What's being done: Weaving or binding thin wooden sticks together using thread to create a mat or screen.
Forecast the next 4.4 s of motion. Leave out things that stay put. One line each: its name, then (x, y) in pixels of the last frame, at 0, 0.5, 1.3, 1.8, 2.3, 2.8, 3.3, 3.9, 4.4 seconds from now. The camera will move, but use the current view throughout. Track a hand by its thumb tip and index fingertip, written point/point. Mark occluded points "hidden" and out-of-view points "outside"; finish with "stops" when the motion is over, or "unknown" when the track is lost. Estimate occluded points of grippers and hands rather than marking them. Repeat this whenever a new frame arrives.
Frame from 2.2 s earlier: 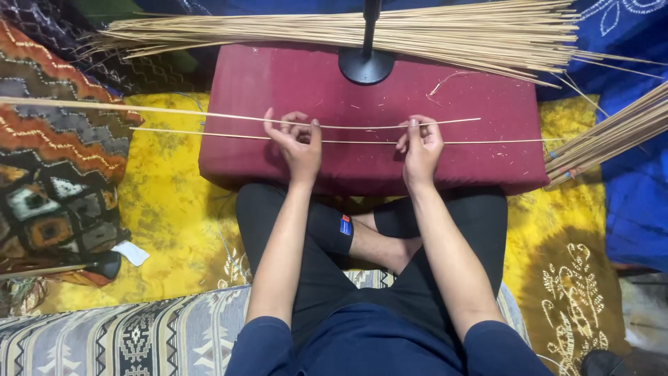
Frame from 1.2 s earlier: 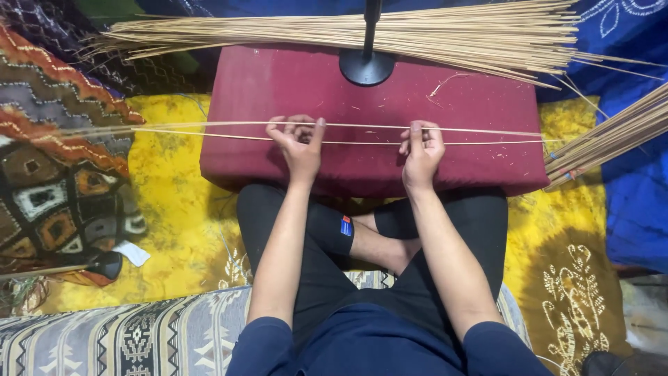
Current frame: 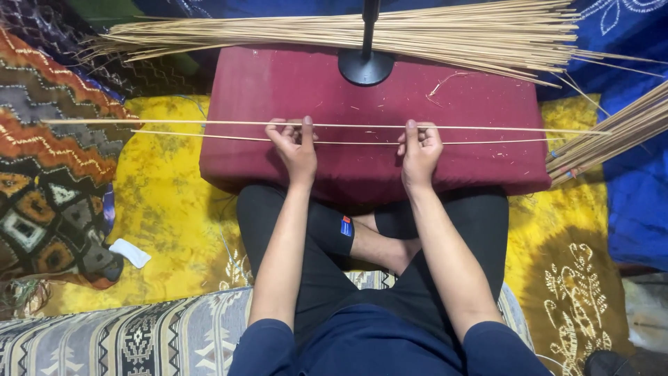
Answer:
thin wooden stick: (332, 125) (358, 126) (371, 131) (385, 130) (416, 133) (431, 163) (454, 174) (491, 174) (495, 192)
left hand: (307, 119)/(285, 119) (306, 119)/(280, 121) (318, 123)/(297, 123) (311, 122)/(288, 124) (336, 138)/(310, 141) (362, 160)/(335, 162) (329, 170)/(302, 175) (337, 175)/(312, 179) (334, 179)/(310, 180)
right hand: (411, 120)/(410, 126) (412, 120)/(413, 125) (400, 123)/(402, 126) (401, 123)/(404, 126) (385, 135)/(389, 136) (374, 162)/(378, 162) (389, 170)/(392, 172) (389, 174)/(390, 177) (373, 184)/(374, 186)

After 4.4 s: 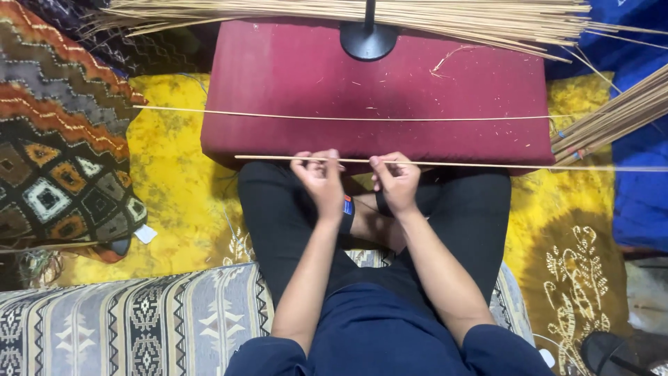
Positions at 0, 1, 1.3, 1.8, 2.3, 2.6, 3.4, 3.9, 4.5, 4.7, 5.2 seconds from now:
thin wooden stick: (496, 166) (441, 150) (396, 159) (338, 151) (270, 134) (270, 130) (290, 130) (288, 134) (290, 135) (291, 135) (297, 134)
left hand: (333, 154)/(310, 155) (312, 149)/(290, 152) (347, 154)/(323, 153) (337, 150)/(317, 144) (290, 133)/(275, 126) (293, 130)/(278, 122) (305, 129)/(292, 123) (302, 131)/(290, 128) stops
right hand: (373, 158)/(374, 161) (403, 144)/(401, 147) (377, 154)/(378, 156) (380, 152)/(380, 154) (414, 134)/(409, 133) (416, 134)/(411, 132) (416, 138)/(427, 124) (425, 137)/(426, 128) (427, 137)/(423, 132) (429, 137)/(426, 131) (449, 132)/(449, 127)

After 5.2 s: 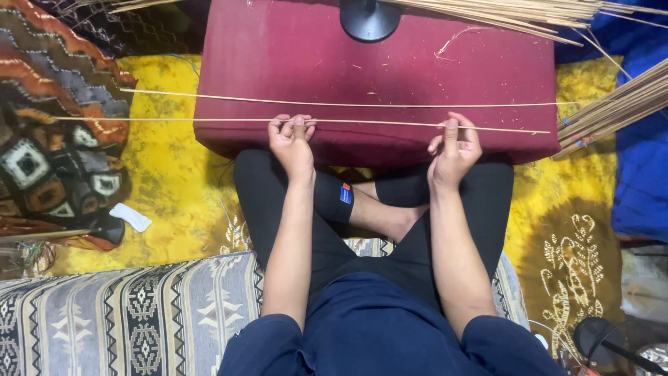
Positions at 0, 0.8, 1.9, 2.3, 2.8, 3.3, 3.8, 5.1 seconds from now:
thin wooden stick: (294, 120) (290, 118) (284, 119) (286, 117) (291, 118) (293, 119) (312, 120) (337, 106)
left hand: (298, 117)/(287, 116) (300, 115)/(290, 114) (300, 116)/(290, 115) (299, 115)/(290, 114) (300, 115)/(291, 114) (300, 116)/(291, 113) (309, 117)/(299, 114) (305, 102)/(306, 107)
right hand: (453, 119)/(453, 113) (453, 117)/(450, 117) (454, 122)/(450, 125) (454, 125)/(452, 129) (453, 126)/(451, 129) (453, 125)/(451, 130) (435, 122)/(431, 126) (451, 119)/(458, 106)

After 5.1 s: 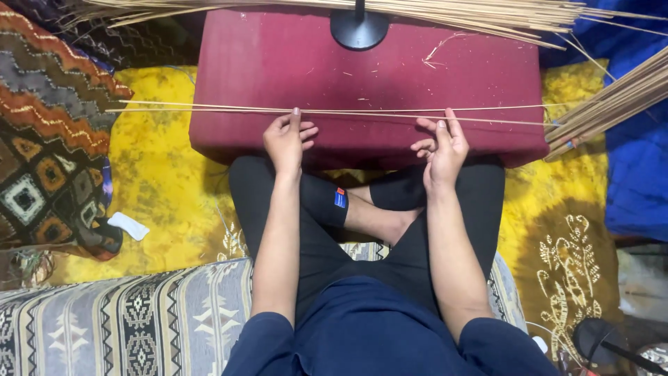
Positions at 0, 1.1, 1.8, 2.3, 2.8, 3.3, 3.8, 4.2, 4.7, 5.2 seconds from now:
thin wooden stick: (329, 113) (329, 111) (321, 111) (318, 110) (330, 110) (353, 112) (355, 113) (359, 113) stops
left hand: (297, 109)/(299, 114) (352, 127)/(350, 127) (348, 113)/(327, 78) (355, 119)/(341, 85) (351, 120)/(340, 88) (317, 127)/(311, 94) (257, 118)/(252, 93) (259, 118)/(259, 96) (274, 120)/(281, 106) (305, 117)/(306, 114)
right hand: (441, 123)/(448, 109) (395, 132)/(401, 116) (417, 130)/(394, 131) (372, 133)/(376, 105) (412, 131)/(416, 103) (448, 132)/(451, 105) (447, 128)/(450, 104) (419, 131)/(423, 109) (411, 131)/(414, 110) (412, 132)/(414, 109)

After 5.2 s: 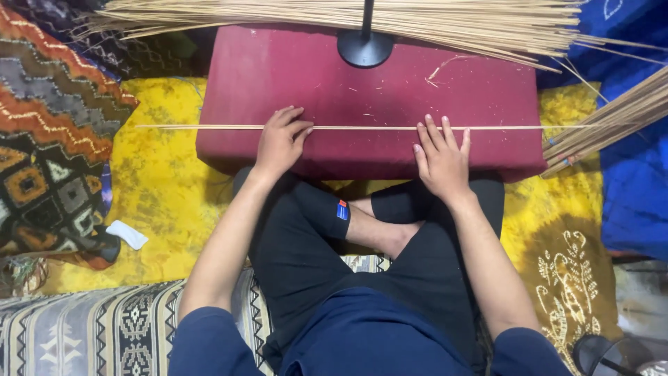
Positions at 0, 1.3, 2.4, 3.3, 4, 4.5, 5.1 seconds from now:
thin wooden stick: hidden hidden (470, 12) (476, 51) (488, 69) (500, 227) (464, 232)
left hand: (311, 130)/(312, 127) (321, 123)/(318, 118) (315, 134)/(314, 128) (313, 135)/(311, 127) (377, 151)/(381, 135) (347, 129)/(344, 127) (329, 119)/(321, 103)
right hand: (416, 146)/(418, 125) (486, 46)/(482, 44) (480, 117)/(480, 120) (429, 161)/(432, 162) (388, 141)/(388, 138) (373, 148)/(378, 148) (366, 154)/(366, 153)

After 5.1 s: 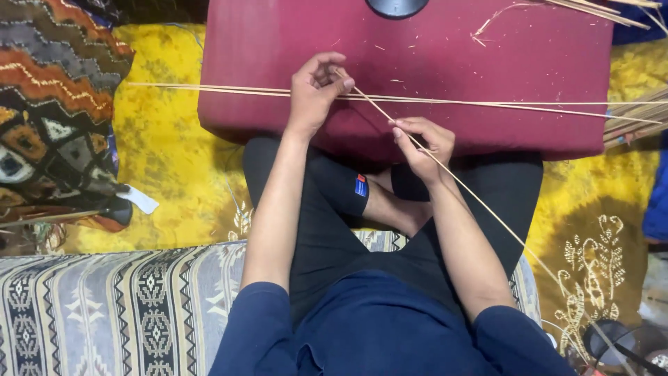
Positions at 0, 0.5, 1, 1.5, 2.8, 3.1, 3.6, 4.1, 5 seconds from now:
thin wooden stick: (506, 227) (501, 228) (502, 227) (511, 231) (540, 210) (540, 209) (542, 206) (543, 199) (549, 178)
right hand: (396, 128)/(396, 126) (395, 129)/(395, 124) (395, 128)/(396, 122) (399, 128)/(397, 123) (401, 121)/(398, 123) (403, 120)/(399, 124) (405, 119)/(400, 120) (411, 118)/(402, 118) (413, 115)/(411, 114)

